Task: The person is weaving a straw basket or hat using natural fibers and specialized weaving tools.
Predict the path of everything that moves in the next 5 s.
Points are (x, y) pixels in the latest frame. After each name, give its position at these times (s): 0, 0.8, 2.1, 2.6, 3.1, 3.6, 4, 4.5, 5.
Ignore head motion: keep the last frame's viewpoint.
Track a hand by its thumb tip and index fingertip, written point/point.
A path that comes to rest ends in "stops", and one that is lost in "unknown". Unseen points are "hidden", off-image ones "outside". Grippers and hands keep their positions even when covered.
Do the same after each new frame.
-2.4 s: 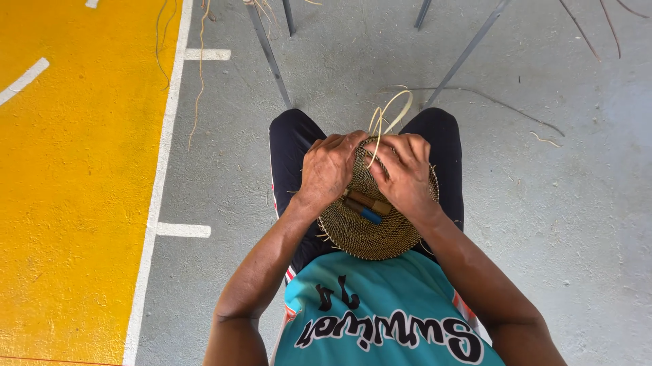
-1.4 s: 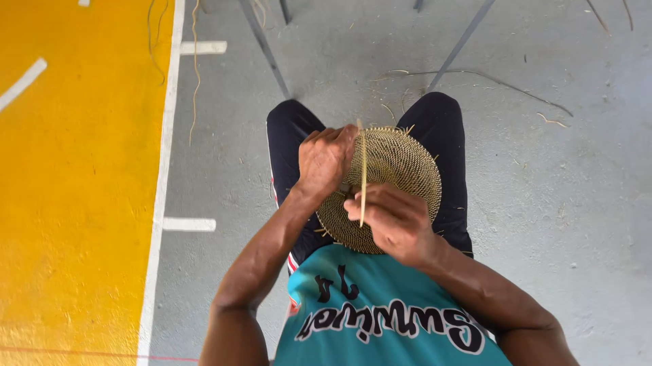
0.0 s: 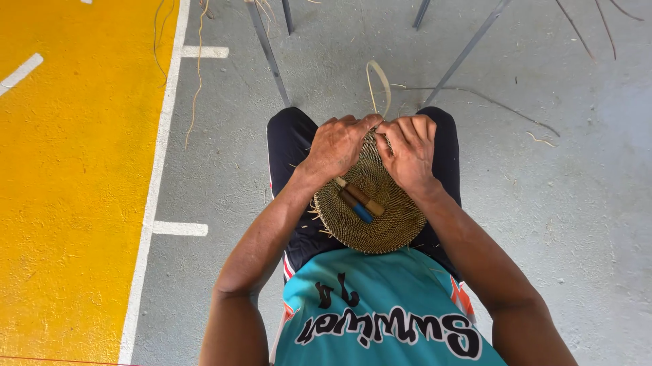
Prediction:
pale weaving fiber strand: (380, 83) (382, 89) (379, 158) (413, 135) (415, 143) (412, 144) (404, 146) (396, 128) (399, 114)
left hand: (363, 131)/(376, 120) (362, 130)/(373, 116) (358, 134)/(373, 120) (362, 155)/(375, 121) (363, 153)/(371, 120) (372, 145)/(375, 127) (367, 147)/(377, 132) (370, 140)/(372, 133) (367, 139)/(373, 129)
right hand: (378, 134)/(382, 132) (373, 135)/(377, 135) (440, 180)/(444, 176) (391, 126)/(392, 118) (386, 136)/(388, 126) (383, 135)/(381, 134) (383, 133)/(384, 126) (401, 122)/(401, 111) (388, 134)/(389, 130)

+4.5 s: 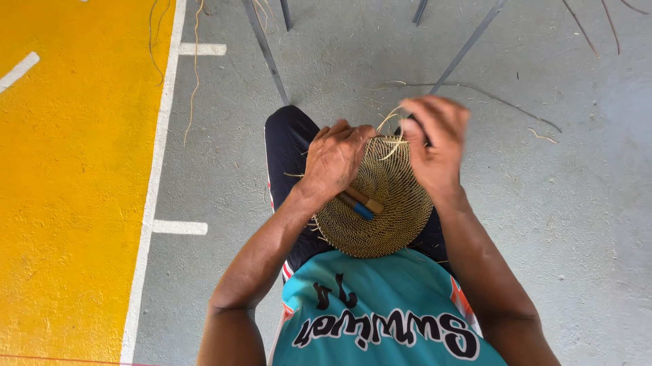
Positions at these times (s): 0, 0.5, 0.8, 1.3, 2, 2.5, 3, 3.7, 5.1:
pale weaving fiber strand: (394, 127) (397, 113) (388, 114) (396, 133) (366, 118) (399, 74) (400, 49) (375, 175) (413, 151)
left hand: (368, 139)/(370, 132) (366, 138)/(371, 128) (367, 144)/(382, 130) (363, 145)/(377, 128) (365, 147)/(372, 124) (353, 139)/(363, 130) (352, 141)/(366, 125) (348, 139)/(362, 123) (360, 145)/(368, 117)
right hand: (400, 120)/(400, 109) (387, 133)/(388, 128) (390, 125)/(390, 117) (370, 183)/(372, 167) (370, 174)/(369, 171) (391, 153)/(391, 135) (377, 105)/(376, 108) (420, 221)/(413, 233) (378, 129)/(382, 121)

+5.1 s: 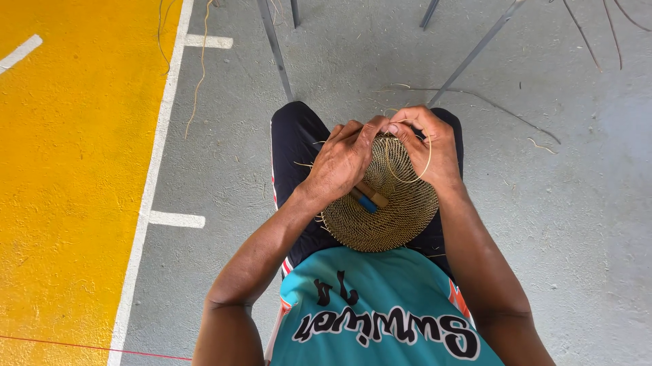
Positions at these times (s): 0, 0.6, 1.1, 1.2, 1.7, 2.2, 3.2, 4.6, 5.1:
round woven straw basket: (378, 192) (378, 192) (379, 190) (379, 189) (381, 187) (381, 192) (379, 193) (386, 203) (386, 195)
pale weaving fiber strand: (424, 153) (408, 116) (394, 111) (379, 142) (350, 96) (405, 136) (425, 94) (360, 155) (402, 150)
left hand: (371, 143)/(381, 115) (375, 143)/(382, 128) (371, 140)/(374, 128) (370, 135)/(369, 128) (363, 127)/(364, 124) (380, 138)/(378, 130) (377, 136)/(390, 123) (380, 159)/(398, 144) (379, 141)/(385, 131)
right hand: (390, 128)/(394, 121) (383, 158)/(382, 148) (379, 164)/(375, 159) (379, 180)/(370, 178) (426, 149)/(425, 139) (420, 143)/(424, 138) (395, 149)/(400, 142) (395, 115)/(392, 98) (407, 121)/(409, 116)

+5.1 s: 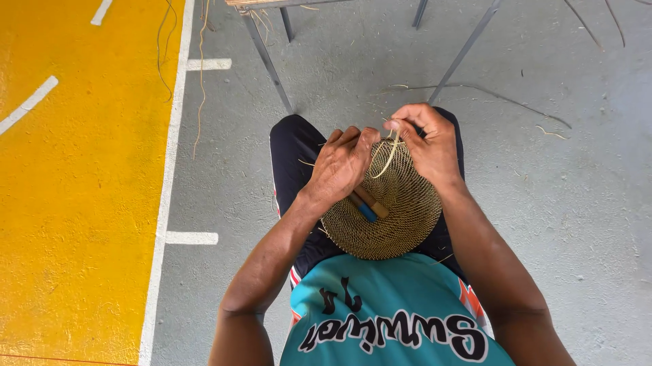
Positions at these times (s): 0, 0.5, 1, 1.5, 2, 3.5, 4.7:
pale weaving fiber strand: (391, 153) (408, 151) (403, 157) (398, 123) (404, 147) (375, 74) (362, 115)
right hand: (393, 123)/(395, 117) (389, 123)/(391, 117) (380, 134)/(381, 130) (368, 166)/(372, 152) (369, 183)/(367, 176) (387, 139)/(382, 136) (365, 163)/(366, 156)

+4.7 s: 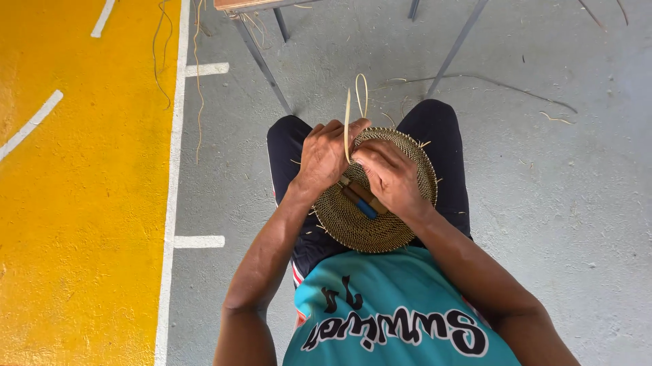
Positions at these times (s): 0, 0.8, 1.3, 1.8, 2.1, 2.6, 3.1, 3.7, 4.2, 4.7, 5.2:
round woven straw basket: (375, 190) (357, 184) (353, 152) (363, 147) (369, 148) (375, 156) (373, 155) (375, 150) (375, 154) stops
pale weaving fiber strand: (350, 112) (320, 159) (418, 157) stops
wooden-handled knife: (365, 195) (365, 195) (365, 195) (365, 195) (365, 195) (347, 157) (368, 147) (457, 202) (465, 205) (427, 199) (428, 199)
left hand: (361, 143)/(365, 121) (338, 125)/(357, 119) (366, 97)/(378, 79) (404, 204)/(394, 186) (399, 209)/(392, 194) (407, 218)/(398, 210) (407, 217)/(397, 210) (409, 211)/(403, 198) (416, 210)/(408, 204) stops
right hand: (359, 160)/(359, 152) (422, 141)/(421, 123) (404, 156)/(406, 144) (409, 184)/(416, 169) (451, 174)/(447, 173) (367, 157)/(362, 148) (384, 155)/(371, 143) (484, 231)/(478, 175) (463, 218)/(461, 210) (425, 213)/(443, 183) (426, 212)/(441, 186)

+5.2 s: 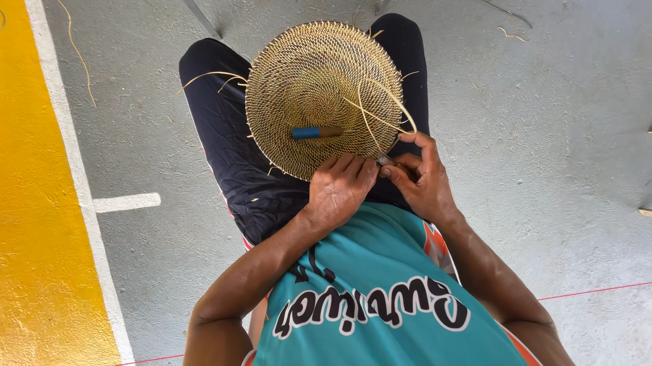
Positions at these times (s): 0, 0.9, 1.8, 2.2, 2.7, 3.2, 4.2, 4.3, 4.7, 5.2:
wooden-handled knife: (395, 166) (407, 158) (415, 153) (416, 153) (477, 113) (400, 167) (407, 165) (404, 166) (407, 162) (413, 154)
right hand: (387, 169)/(403, 137) (396, 163)/(406, 136) (408, 162)/(409, 136) (408, 161)/(409, 135) (475, 124)/(477, 116) (388, 171)/(404, 136) (396, 166)/(406, 143) (392, 170)/(405, 141) (396, 166)/(406, 142) (402, 159)/(406, 140)

